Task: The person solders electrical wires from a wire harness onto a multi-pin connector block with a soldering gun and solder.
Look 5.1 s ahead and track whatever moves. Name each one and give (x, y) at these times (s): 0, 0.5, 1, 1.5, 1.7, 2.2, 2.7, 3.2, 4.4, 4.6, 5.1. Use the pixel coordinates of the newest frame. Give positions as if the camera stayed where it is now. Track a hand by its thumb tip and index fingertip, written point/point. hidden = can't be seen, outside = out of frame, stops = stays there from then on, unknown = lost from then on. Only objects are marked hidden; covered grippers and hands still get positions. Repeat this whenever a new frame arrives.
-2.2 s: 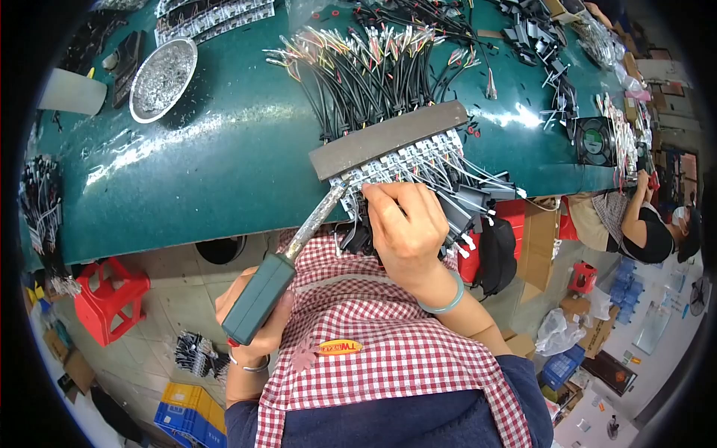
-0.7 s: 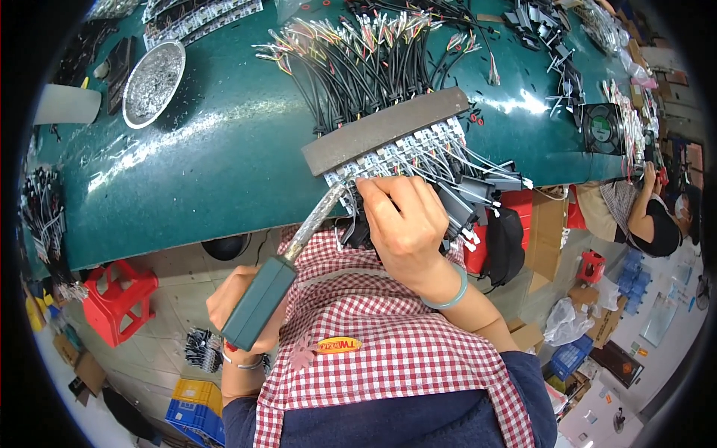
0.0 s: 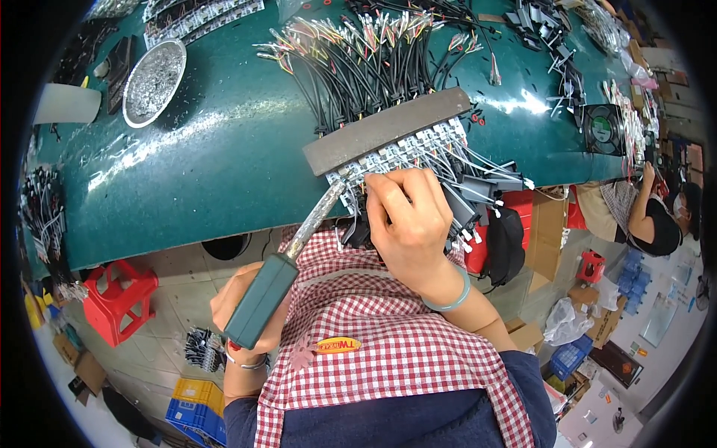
dark green soldering gun: (270, 286) (278, 281) (268, 293) (249, 284) (233, 273) (226, 256) (243, 271) (243, 293) (273, 289) (265, 295) (259, 298)
black component with white wires: hidden hidden hidden hidden hidden (568, 91) (614, 92) (385, 232) (349, 229) stops
left hand: (280, 292)/(273, 276) (290, 289)/(280, 270) (283, 297)/(275, 286) (274, 289)/(263, 273) (256, 281)/(234, 260) (250, 263)/(230, 239) (269, 268)/(242, 249) (267, 291)/(250, 276) (279, 296)/(270, 284) (276, 301)/(267, 291) (271, 302)/(262, 287)
right hand: (379, 190)/(373, 177) (376, 190)/(374, 177) (374, 189)/(370, 179) (393, 243)/(382, 214) (418, 248)/(408, 217) (570, 106)/(568, 97) (637, 89)/(634, 79) (390, 236)/(378, 213) (359, 201)/(352, 190) unknown

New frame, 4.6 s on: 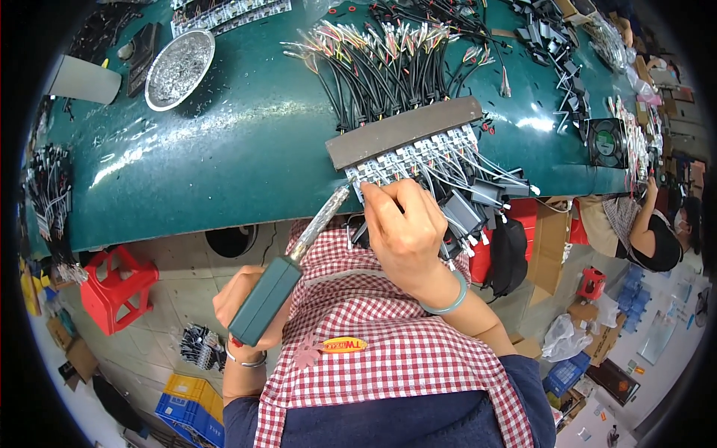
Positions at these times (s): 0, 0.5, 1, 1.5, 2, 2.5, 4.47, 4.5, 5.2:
dark green soldering gun: (274, 286) (268, 288) (279, 283) (269, 286) (284, 266) (292, 227) (174, 242) (161, 241) (164, 163)
left hand: (285, 292)/(277, 282) (279, 293)/(272, 277) (292, 291)/(280, 274) (283, 289)/(276, 279) (292, 276)/(280, 257) (305, 246)/(287, 226) (192, 211)/(173, 206) (174, 213)/(156, 212) (201, 168)/(178, 156)

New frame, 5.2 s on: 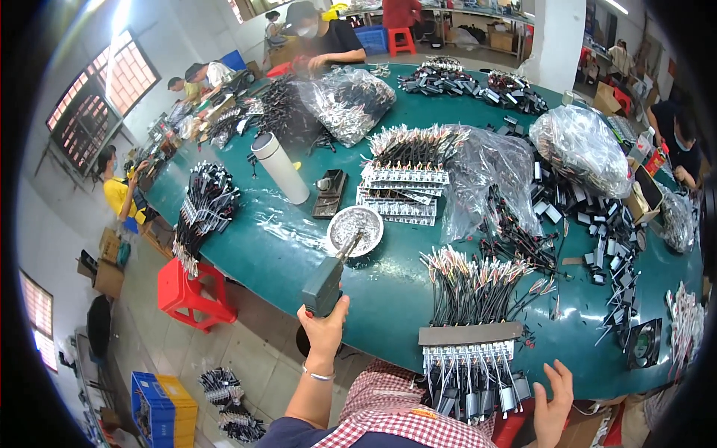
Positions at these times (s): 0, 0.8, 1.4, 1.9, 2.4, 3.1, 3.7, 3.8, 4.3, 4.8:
dark green soldering gun: (326, 281) (326, 281) (345, 276) (329, 279) (328, 290) (356, 281) (419, 263) (433, 276) (460, 304) (442, 318)
short black cable with colored leads: hidden hidden hidden hidden hidden (542, 238) (546, 305) (540, 335) (489, 363) (489, 365)
left hand: (346, 299)/(335, 283) (343, 295)/(337, 293) (362, 296)/(356, 289) (341, 300)/(333, 293) (349, 318)/(344, 290) (375, 311)/(373, 287) (415, 304)/(413, 290) (433, 309)/(430, 299) (461, 335)/(464, 312) (451, 341)/(456, 312)
right hand: (542, 383)/(549, 365) (528, 383)/(532, 381) (532, 380)/(538, 379) (533, 392)/(536, 384) (571, 358)/(570, 358) (531, 253)/(533, 248) (532, 312)/(539, 307) (526, 332)/(533, 327) (479, 360)/(489, 357) (487, 375)/(510, 364)

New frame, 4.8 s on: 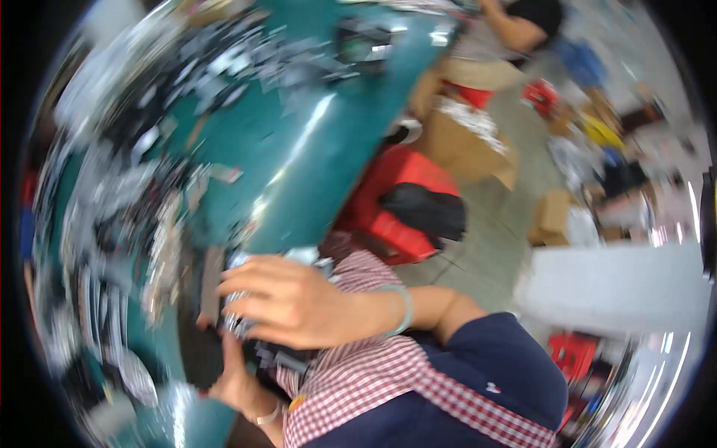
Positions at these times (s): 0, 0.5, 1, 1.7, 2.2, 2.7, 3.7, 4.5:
dark green soldering gun: (199, 342) (197, 323) (197, 318) (199, 317) (202, 313) (205, 311) (257, 375) (261, 369)
short black cable with colored leads: (245, 316) (252, 312) (251, 314) (251, 309) (248, 307) (256, 316) (259, 268) (259, 268)
left hand: (227, 333)/(198, 320) (231, 324)/(210, 304) (230, 322)/(214, 302) (237, 317)/(216, 300) (244, 313)/(220, 297) (247, 322)/(221, 299) (277, 373)/(260, 365) (274, 370)/(261, 363)
right hand: (253, 327)/(235, 308) (263, 316)/(248, 308) (264, 314)/(244, 306) (264, 308)/(244, 300) (264, 306)/(242, 299) (271, 316)/(249, 307) (266, 273)/(260, 264) (268, 273)/(262, 264)

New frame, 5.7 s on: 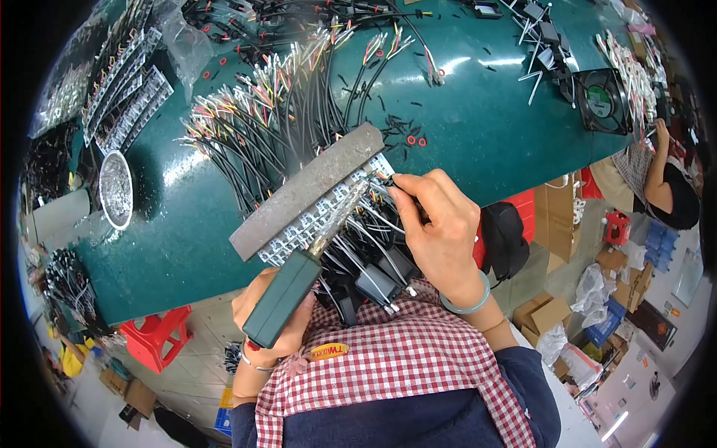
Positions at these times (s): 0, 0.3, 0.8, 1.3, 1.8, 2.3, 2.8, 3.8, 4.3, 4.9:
dark green soldering gun: (290, 287) (296, 285) (277, 297) (283, 294) (288, 292) (292, 289) (125, 366) (162, 285) (169, 282) (251, 229)
short black cable with colored leads: (393, 184) (391, 184) (392, 182) (390, 184) (385, 189) (384, 191) (379, 188) hidden hidden hidden
short black cable with colored leads: hidden hidden hidden hidden hidden hidden hidden (402, 17) (480, 61) (347, 267)
left hand: (306, 295)/(299, 278) (306, 293)/(303, 279) (295, 303)/(290, 287) (299, 298)/(295, 283) (303, 299)/(296, 285) (306, 297)/(301, 286) (136, 332)/(124, 324) (190, 279)/(167, 267) (206, 275)/(174, 255) (318, 264)/(284, 215)
right hand: (397, 192)/(403, 185) (396, 193)/(400, 184) (396, 193)/(402, 181) (392, 195)/(399, 186) (386, 194)/(395, 195) (386, 195)/(397, 205) (382, 200)/(391, 206) (411, 16)/(417, 7) (469, 62)/(470, 47) (358, 277)/(341, 252)

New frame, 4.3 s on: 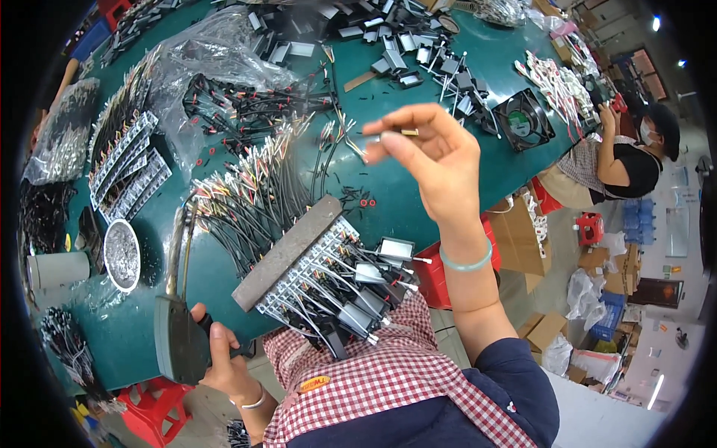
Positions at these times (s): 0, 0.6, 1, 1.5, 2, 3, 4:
dark green soldering gun: (179, 332) (252, 277) (256, 271) (266, 268) (265, 273) (280, 339) (273, 344)
short black cable with colored leads: (392, 133) (328, 299) (326, 296) (326, 296) (337, 263) (337, 250) (337, 250)
left hand: (212, 325)/(182, 309) (306, 299)/(276, 265) (306, 293)/(282, 260) (313, 291)/(296, 259) (314, 297)/(286, 261) (292, 345)/(286, 331) (284, 348)/(279, 334)
right hand: (384, 137)/(385, 125) (338, 305)/(322, 288) (333, 302)/(318, 283) (333, 301)/(327, 287) (347, 272)/(345, 258) (345, 256)/(344, 246) (344, 256)/(345, 245)

